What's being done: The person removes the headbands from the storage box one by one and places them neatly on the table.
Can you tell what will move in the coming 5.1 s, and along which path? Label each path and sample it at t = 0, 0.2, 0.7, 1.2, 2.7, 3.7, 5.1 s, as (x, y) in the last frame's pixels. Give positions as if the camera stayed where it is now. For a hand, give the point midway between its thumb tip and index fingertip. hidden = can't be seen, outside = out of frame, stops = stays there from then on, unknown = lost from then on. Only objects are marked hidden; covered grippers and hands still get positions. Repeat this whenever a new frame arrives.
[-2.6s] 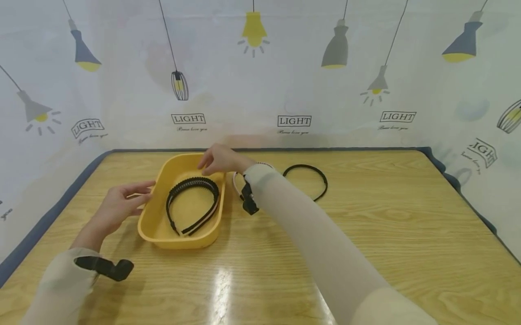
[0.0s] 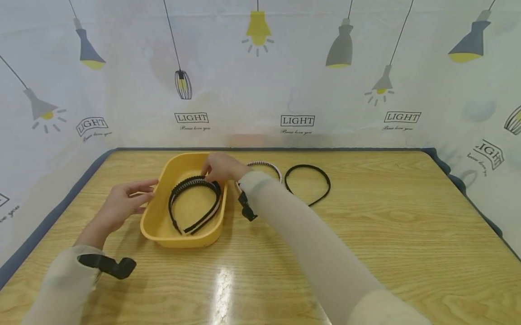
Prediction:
black toothed headband: (195, 201) (195, 201) (194, 200) (195, 198) (198, 189) (211, 186) (242, 184)
right hand: (206, 177) (206, 177) (206, 175) (206, 174) (208, 162) (221, 159) (250, 159)

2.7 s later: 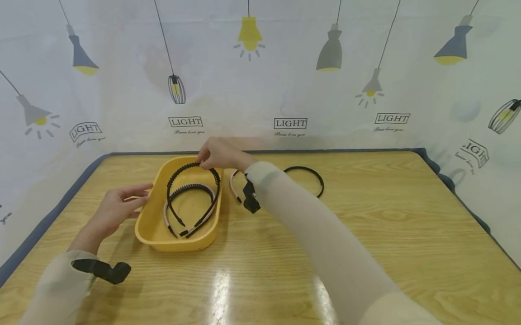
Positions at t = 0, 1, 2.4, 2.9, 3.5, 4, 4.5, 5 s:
black toothed headband: (193, 192) (206, 189) (237, 186) (246, 189) (257, 191) (266, 191) (278, 189) (288, 187)
right hand: (202, 165) (215, 162) (244, 162) (252, 164) (263, 166) (272, 166) (281, 164) (292, 163)

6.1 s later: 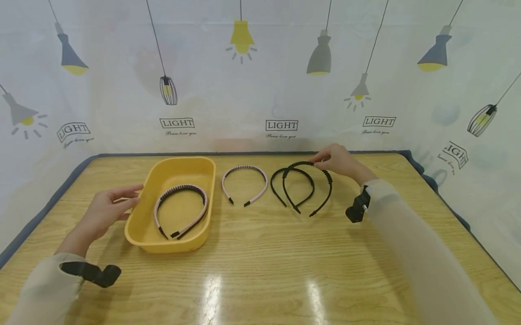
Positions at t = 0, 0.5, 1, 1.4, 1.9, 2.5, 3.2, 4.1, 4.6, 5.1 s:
black toothed headband: (307, 186) (317, 187) (327, 186) (333, 187) (338, 187) stops
right hand: (310, 163) (319, 164) (328, 164) (334, 165) (339, 166) (339, 168) (339, 169) (340, 166) (332, 160) (316, 157)

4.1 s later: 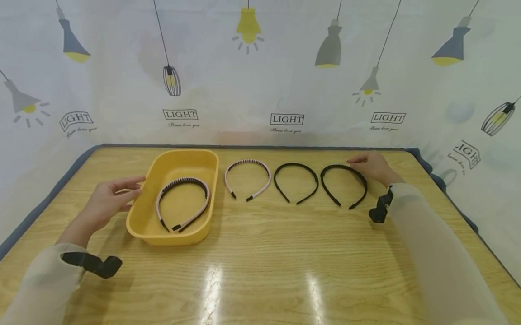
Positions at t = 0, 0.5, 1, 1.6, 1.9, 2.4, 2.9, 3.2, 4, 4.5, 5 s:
right hand: (345, 163) (337, 156) (321, 153) (298, 152) (288, 153) (269, 156) (246, 161) (235, 164) (214, 168) (206, 168) (202, 168)

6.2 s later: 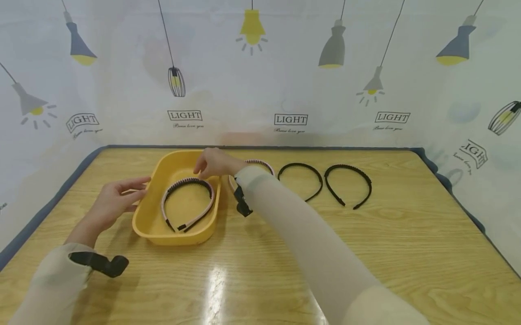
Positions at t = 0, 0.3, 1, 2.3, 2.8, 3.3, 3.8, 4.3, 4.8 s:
pink toothed headband: (188, 203) (188, 203) (188, 203) (187, 203) (189, 202) (188, 200) (185, 197) (183, 194) (183, 189)
right hand: (201, 175) (201, 176) (201, 177) (203, 179) (202, 177) (200, 175) (198, 172) (197, 170) (197, 164)

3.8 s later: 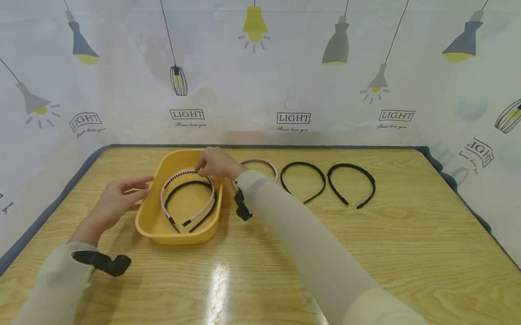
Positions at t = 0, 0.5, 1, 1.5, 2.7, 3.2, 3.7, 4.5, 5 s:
pink toothed headband: (187, 196) (185, 193) (186, 189) (195, 187) (219, 193) (230, 196) (241, 201) (252, 212) (250, 222)
right hand: (201, 171) (199, 169) (199, 163) (208, 161) (232, 166) (241, 169) (251, 173) (262, 185) (261, 194)

